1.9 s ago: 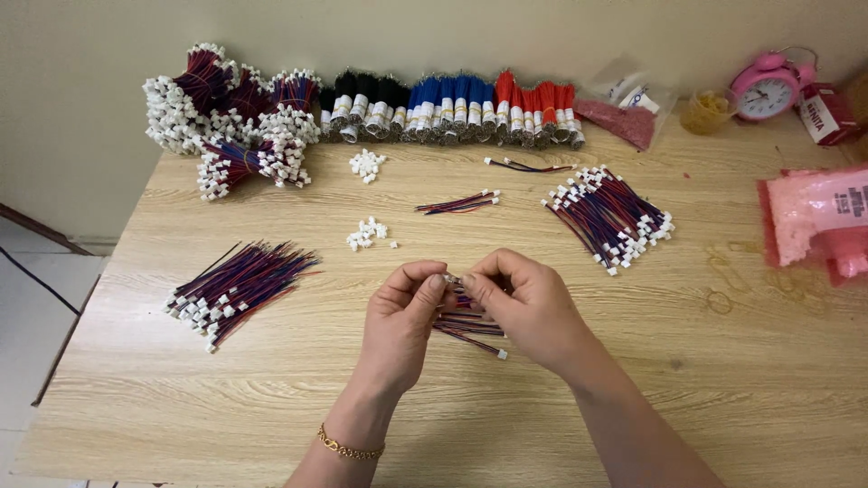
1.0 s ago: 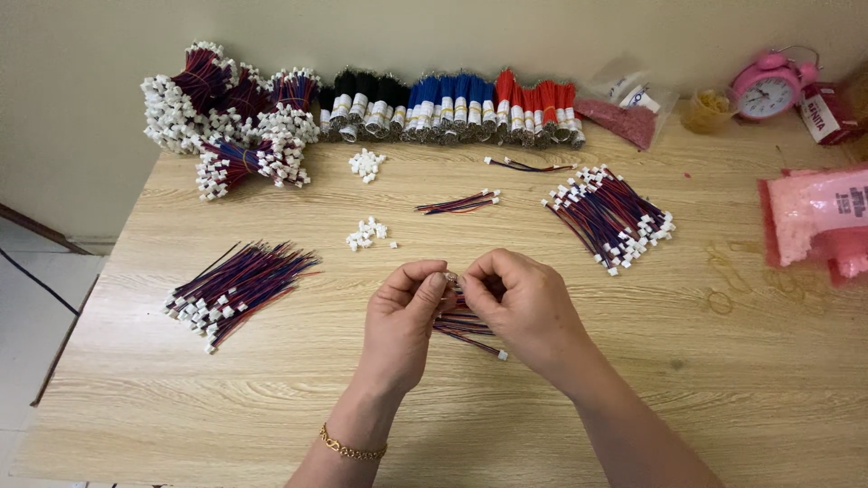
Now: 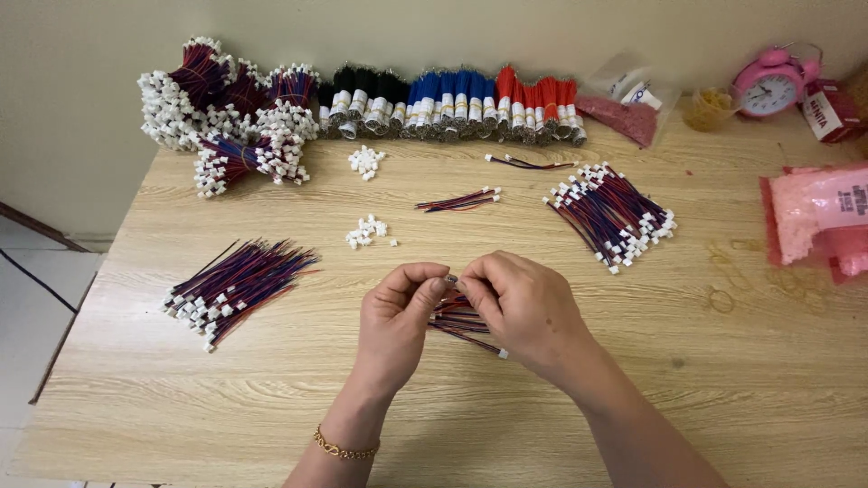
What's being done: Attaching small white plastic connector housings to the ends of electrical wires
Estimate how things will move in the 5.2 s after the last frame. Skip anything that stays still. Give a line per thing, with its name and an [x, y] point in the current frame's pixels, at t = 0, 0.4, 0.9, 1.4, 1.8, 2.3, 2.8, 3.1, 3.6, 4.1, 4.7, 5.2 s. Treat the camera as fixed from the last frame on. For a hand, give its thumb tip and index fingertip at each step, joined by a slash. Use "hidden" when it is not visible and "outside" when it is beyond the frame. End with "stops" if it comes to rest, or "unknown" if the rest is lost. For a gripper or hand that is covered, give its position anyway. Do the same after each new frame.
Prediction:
red, blue and black wire lead: [457, 281] [462, 281] [455, 284] [457, 282] [452, 275] [460, 276] [459, 276] [458, 275] [463, 270] [456, 263] [464, 268] [467, 286]
small white connector housing: [449, 278] [448, 279] [448, 280] [453, 279] [446, 270] [446, 274] [446, 274] [447, 273] [456, 268] [447, 262] [459, 262] hidden
left hand: [442, 281]/[447, 269] [446, 286]/[455, 277] [438, 280]/[446, 273] [448, 282]/[456, 278] [438, 269]/[445, 260] [438, 273]/[444, 264] [438, 274]/[445, 262] [439, 275]/[446, 264] [449, 270]/[455, 262] [439, 261]/[445, 255] [451, 263]/[458, 254] [440, 284]/[445, 276]
right hand: [463, 283]/[470, 288] [468, 289]/[476, 293] [464, 286]/[469, 290] [465, 283]/[472, 292] [461, 284]/[455, 277] [470, 276]/[476, 285] [468, 274]/[476, 286] [469, 273]/[478, 281] [471, 265]/[476, 278] [459, 255]/[465, 267] [465, 261]/[474, 271] [495, 287]/[493, 281]

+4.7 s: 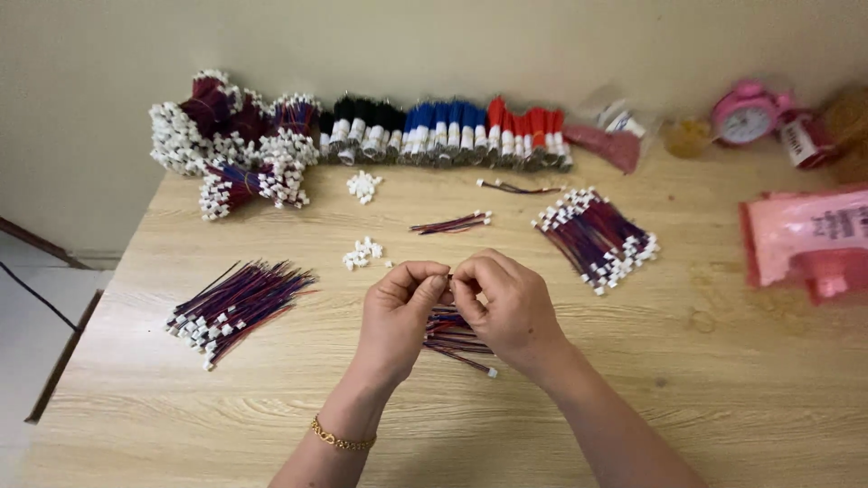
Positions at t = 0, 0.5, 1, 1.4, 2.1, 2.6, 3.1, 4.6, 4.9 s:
red, blue and black wire lead: hidden hidden [459, 207] [450, 235] [473, 252] [482, 253] [441, 280] [463, 265] [468, 265]
left hand: [440, 277]/[446, 269] [429, 297]/[435, 289] [432, 285]/[432, 273] [438, 262]/[434, 235] [465, 261]/[477, 262] [431, 268]/[442, 272] [435, 280]/[445, 282] [374, 268]/[371, 258] [389, 259]/[386, 254]
right hand: [453, 277]/[460, 287] [482, 301]/[480, 295] [479, 210]/[489, 199] [480, 240]/[483, 248] [477, 236]/[474, 234] [531, 231]/[528, 216] [449, 272]/[452, 283] [460, 267]/[458, 270] [467, 268]/[466, 271]

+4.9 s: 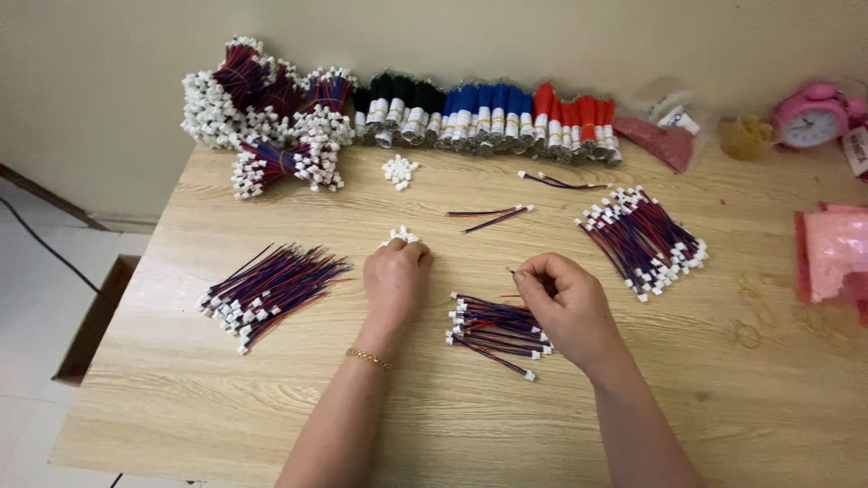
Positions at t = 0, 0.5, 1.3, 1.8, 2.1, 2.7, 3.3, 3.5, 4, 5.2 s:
red, blue and black wire lead: [519, 277] [503, 289] [498, 292] [497, 292] [497, 292] [496, 293] [496, 293] [494, 293] [489, 281] [492, 286]
small white connector housing: hidden [471, 277] [481, 286] [482, 289] [483, 289] [486, 292] [487, 293] [488, 293] [479, 281] [476, 283]
left hand: [428, 259]/[425, 254] [475, 283]/[471, 270] [478, 291]/[481, 274] [479, 293]/[482, 281] [479, 294]/[482, 280] [483, 296]/[486, 283] [488, 298]/[489, 285] [489, 297]/[493, 286] [479, 286]/[482, 275] [472, 287]/[477, 274]
right hand: [519, 279]/[518, 282] [505, 293]/[506, 295] [505, 294]/[510, 302] [507, 295]/[513, 300] [505, 295]/[514, 301] [505, 294]/[513, 299] [506, 298]/[512, 303] [503, 295]/[510, 301] [496, 283]/[496, 288] [502, 287]/[511, 300]

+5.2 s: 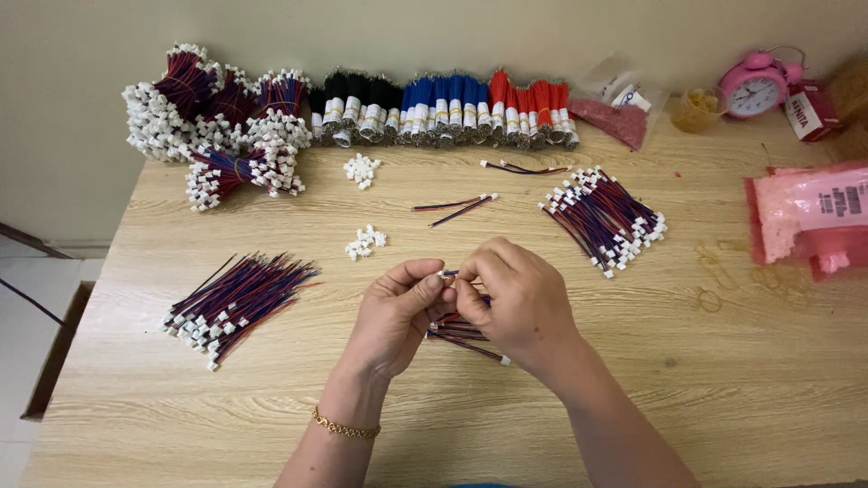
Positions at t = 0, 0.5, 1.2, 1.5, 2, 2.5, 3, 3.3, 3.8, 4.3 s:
red, blue and black wire lead: [454, 275] [453, 278] [472, 282] [472, 282] hidden hidden hidden hidden hidden hidden
red, blue and black wire lead: [448, 205] [448, 205] [452, 206] [470, 201] [485, 261] [488, 261] [462, 279] [455, 270] stops
left hand: [436, 278]/[441, 265] [442, 281]/[444, 271] [429, 286]/[429, 271] [433, 269]/[432, 254] [477, 263]/[488, 263] [440, 276]/[448, 280] [457, 284]/[460, 286] [461, 277]/[459, 269] [452, 265]/[451, 266] [445, 267]/[447, 266]
right hand: [462, 275]/[471, 287] [465, 274]/[469, 288] [489, 200]/[496, 185] [497, 214]/[502, 217] [485, 272]/[486, 258] [531, 251]/[530, 236] [468, 279]/[465, 279] [467, 275]/[468, 279] [465, 270]/[466, 277] [474, 267]/[466, 261]

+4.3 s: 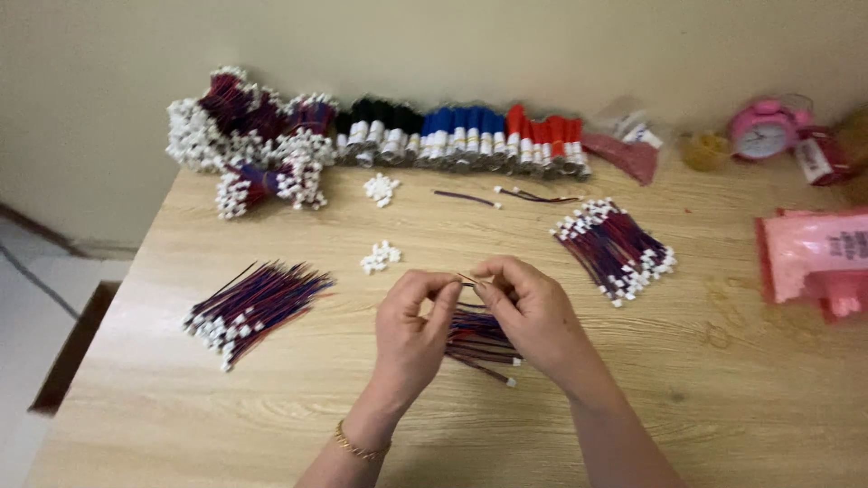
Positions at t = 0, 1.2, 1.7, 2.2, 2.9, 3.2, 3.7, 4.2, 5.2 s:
red, blue and black wire lead: [468, 281] [462, 285] [466, 298] [467, 301] [466, 301] [467, 299] [459, 294] [463, 289] [461, 286]
left hand: [457, 281]/[459, 281] [413, 272]/[402, 257] [440, 294]/[452, 284] [441, 294]/[451, 288] [442, 293]/[452, 287] [448, 295]/[456, 289] [438, 283]/[447, 279] [441, 285]/[451, 279] [443, 300]/[448, 295]
right hand: [485, 283]/[477, 276] [468, 289]/[467, 293] [479, 302]/[482, 310] [478, 306]/[484, 315] [477, 303]/[485, 311] [474, 302]/[482, 309] [464, 307]/[458, 297] [472, 291]/[478, 303] [478, 269]/[485, 264]

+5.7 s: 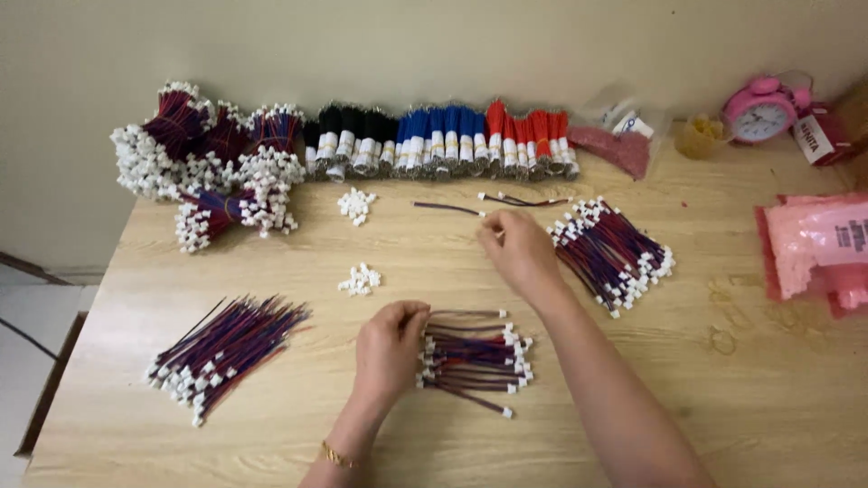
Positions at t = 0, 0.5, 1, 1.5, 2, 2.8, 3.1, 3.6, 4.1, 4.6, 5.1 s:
red, blue and black wire lead: [448, 206] [458, 216] [471, 318] [478, 316] [453, 333] [449, 318] [451, 321] [451, 324] [448, 316] [459, 318] [456, 313]
left hand: [425, 326]/[427, 322] [421, 312]/[421, 294] [467, 320]/[477, 309] [418, 326]/[425, 328] [443, 333]/[454, 338] [439, 321]/[441, 316] [439, 320]/[441, 319] [439, 320]/[446, 316] [438, 323]/[444, 321] [391, 330]/[387, 300] [382, 296]/[377, 285]
right hand: [473, 238]/[484, 226] [484, 235]/[484, 236] [476, 319]/[466, 304] [533, 318]/[533, 295] [461, 335]/[462, 337] [462, 324]/[461, 333] [463, 323]/[459, 336] [460, 331]/[458, 342] [461, 315]/[451, 314] [464, 320]/[463, 320] [462, 313]/[460, 317]

